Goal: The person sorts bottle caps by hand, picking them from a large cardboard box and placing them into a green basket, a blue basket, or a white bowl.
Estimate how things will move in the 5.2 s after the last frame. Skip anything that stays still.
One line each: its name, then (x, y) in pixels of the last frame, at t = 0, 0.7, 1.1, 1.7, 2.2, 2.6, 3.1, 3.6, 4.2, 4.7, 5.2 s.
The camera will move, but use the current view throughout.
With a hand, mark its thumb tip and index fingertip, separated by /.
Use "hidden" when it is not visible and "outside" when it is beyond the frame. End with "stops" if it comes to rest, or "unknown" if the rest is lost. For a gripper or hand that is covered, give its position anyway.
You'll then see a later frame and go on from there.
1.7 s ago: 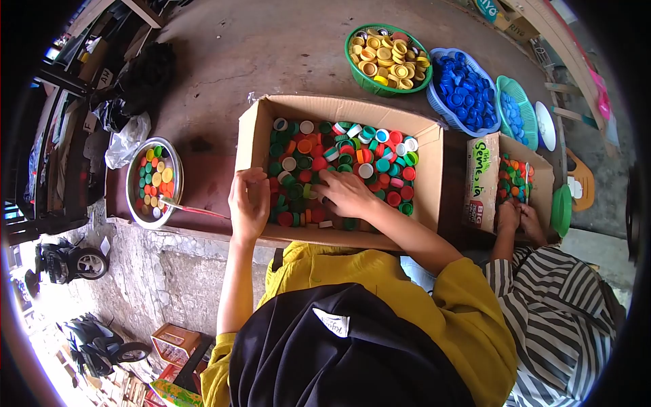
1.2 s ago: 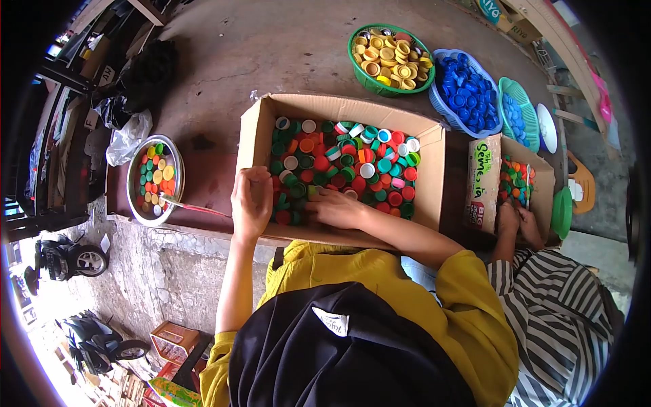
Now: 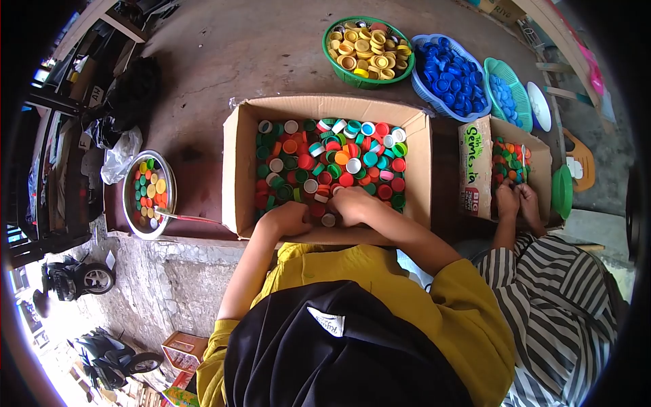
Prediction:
yellow bottle cap: hidden (347, 171) (346, 154) (355, 134) hidden hidden hidden hidden hidden hidden hidden
yellow bottle cap: hidden hidden hidden hidden (314, 155) (342, 36) hidden hidden hidden hidden hidden
yellow bottle cap: hidden hidden hidden hidden hidden hidden hidden hidden hidden (344, 170) (365, 141)
left hand: (311, 227)/(304, 221) (315, 217)/(312, 194) (327, 187)/(315, 171) (322, 208)/(325, 199) (320, 163)/(313, 149) (345, 41)/(336, 32) (369, 16)/(365, 20) (271, 55)/(269, 41) (223, 196)/(228, 185) (273, 196)/(275, 185) (282, 221)/(298, 214)
right hand: (341, 213)/(340, 212) (351, 167)/(350, 164) (349, 151)/(350, 151) (361, 133)/(365, 128) (402, 54)/(411, 52) (399, 45)/(401, 49) (404, 53)/(406, 51) (351, 87)/(347, 79) (296, 201)/(298, 199) (346, 181)/(350, 175) (360, 157)/(368, 146)

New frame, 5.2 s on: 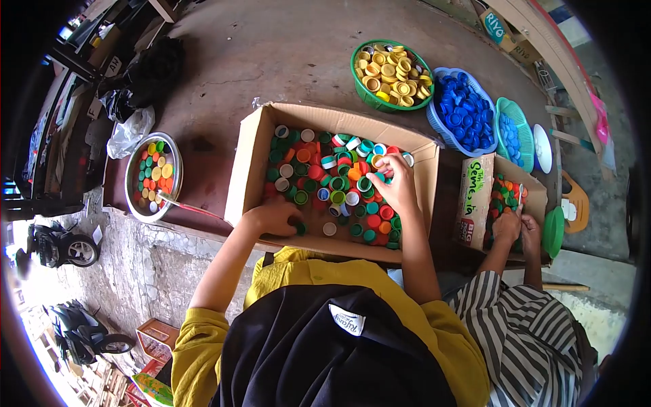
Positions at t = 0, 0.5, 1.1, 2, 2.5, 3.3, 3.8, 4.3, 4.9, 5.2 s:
yellow bottle cap: (378, 162) (351, 191) hidden hidden hidden hidden hidden hidden hidden hidden
yellow bottle cap: hidden hidden hidden hidden hidden hidden (380, 156) (413, 79) (431, 78) (424, 76)
yellow bottle cap: hidden hidden hidden hidden hidden hidden (304, 199) (332, 123) hidden hidden
left hand: (286, 226)/(301, 221) (290, 212)/(300, 200) (288, 224)/(290, 212) (392, 79)/(388, 47) (306, 193)/(307, 185) (295, 213)/(298, 195) (310, 206)/(308, 189) (331, 134)/(331, 117) (374, 77)/(366, 48) (285, 114)/(280, 88)
right hand: (371, 176)/(380, 167) (342, 194)/(355, 189) (330, 223)/(322, 220) (335, 209)/(339, 205) (356, 191)/(354, 182) (333, 223)/(330, 220) (364, 154)/(364, 151) (402, 80)/(406, 67) (422, 80)/(428, 70) (422, 82)/(426, 60)

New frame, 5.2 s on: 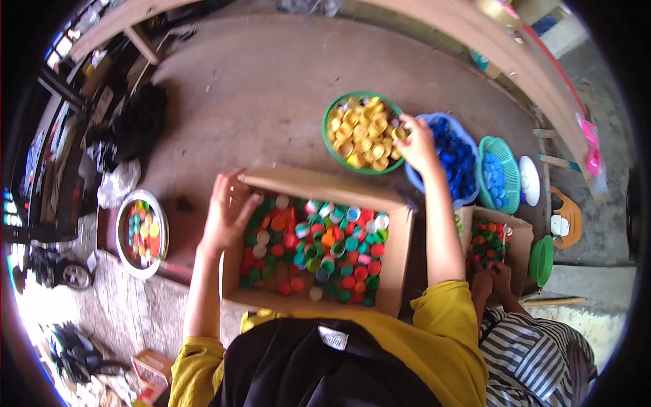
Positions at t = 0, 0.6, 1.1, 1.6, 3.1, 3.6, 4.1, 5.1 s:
lime green bottle cap: hidden hidden hidden hidden (376, 246) (376, 246) (377, 241) (381, 229)
left hand: (252, 198)/(245, 172) (215, 266)/(212, 257) (216, 265)/(213, 255) (216, 264)/(214, 255) (217, 265)/(213, 256) (230, 270)/(225, 260) (231, 270)/(228, 261) (286, 262)/(285, 245)
right hand: (397, 139)/(402, 115) (259, 284)/(255, 281) (362, 158)/(366, 141) (359, 108)/(361, 97) (333, 241)/(355, 217) (275, 288)/(270, 254) (372, 234)/(375, 228) (363, 245)/(371, 212)

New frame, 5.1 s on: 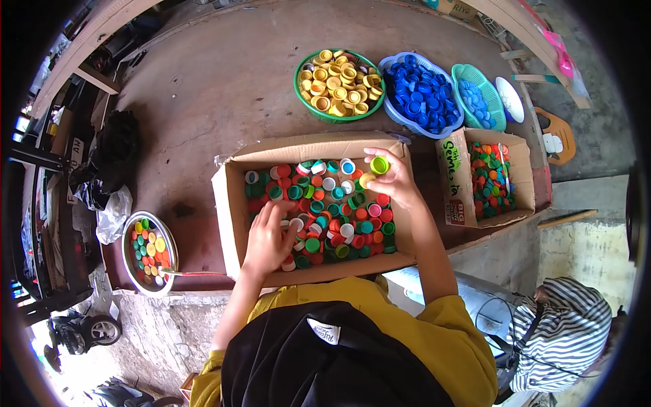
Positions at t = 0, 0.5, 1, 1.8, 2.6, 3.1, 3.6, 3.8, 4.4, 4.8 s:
yellow bottle cap: (367, 180) (374, 157) hidden hidden hidden hidden hidden hidden hidden hidden
lime green bottle cap: (379, 165) (378, 179) stops
left hand: (296, 224)/(290, 207) (301, 207)/(300, 190) (306, 209)/(300, 191) (333, 197)/(319, 167) (330, 214)/(306, 179) (328, 228)/(313, 189) (350, 259)/(345, 226) (340, 272)/(342, 254) (303, 212)/(302, 197) (306, 218)/(305, 203)
right hand: (367, 187)/(365, 152) (374, 156)/(370, 144) (361, 66)/(367, 59) (407, 143)/(413, 130) (398, 149)/(399, 140) (395, 151)/(395, 144) (371, 252)/(366, 248) (369, 252)/(358, 250) (363, 231)/(358, 220) (364, 228)/(363, 222)

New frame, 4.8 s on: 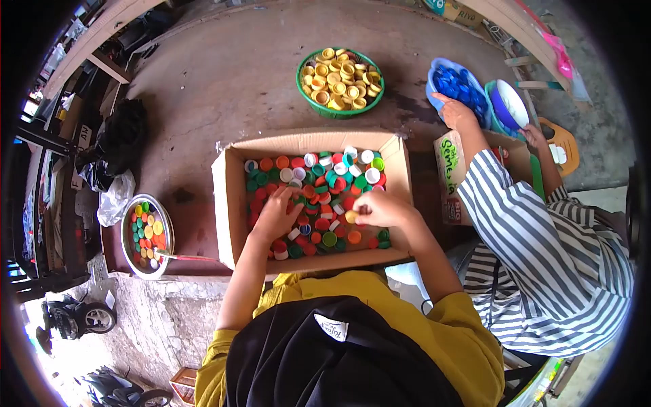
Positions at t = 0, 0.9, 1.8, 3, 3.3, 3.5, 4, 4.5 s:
white bottle cap: hidden hidden hidden hidden hidden hidden (281, 245) (293, 222)
left hand: (300, 206)/(301, 191) (289, 197)/(289, 183) (310, 208)/(300, 175) (283, 217)/(282, 195) (240, 188)/(237, 178) (247, 191)/(244, 179) (236, 188)/(236, 175) (250, 177)/(248, 168)
right hand: (357, 218)/(356, 212) (350, 115)/(345, 105) (323, 223)/(321, 195) (350, 231)/(350, 223) (328, 228)/(323, 217) (279, 252)/(271, 243) (299, 225)/(293, 211) (301, 229)/(299, 219)

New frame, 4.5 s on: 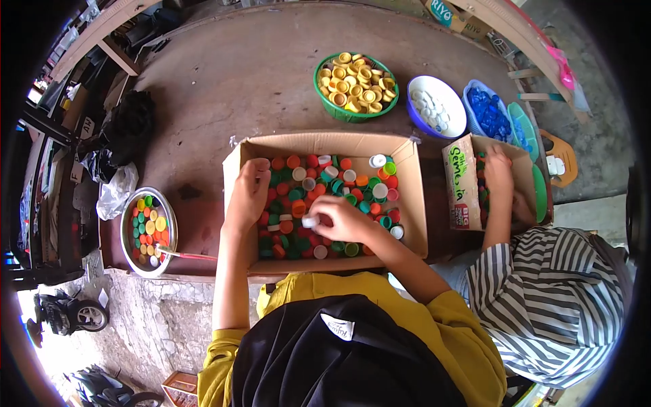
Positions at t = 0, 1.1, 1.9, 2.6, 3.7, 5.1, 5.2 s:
white bottle cap: hidden hidden hidden hidden hidden (313, 175) (331, 167)
left hand: (268, 172)/(265, 163) (323, 164)/(320, 140) (339, 193)/(341, 168) (326, 200)/(323, 183) (366, 179)/(370, 168) (309, 175)/(306, 168) (318, 173)/(315, 165)
right hand: (316, 229)/(315, 218) (434, 111)/(445, 110) (418, 102)/(424, 98) (378, 163)/(378, 167) (440, 108)/(447, 100) (360, 146)/(356, 128) (342, 177)/(335, 158)

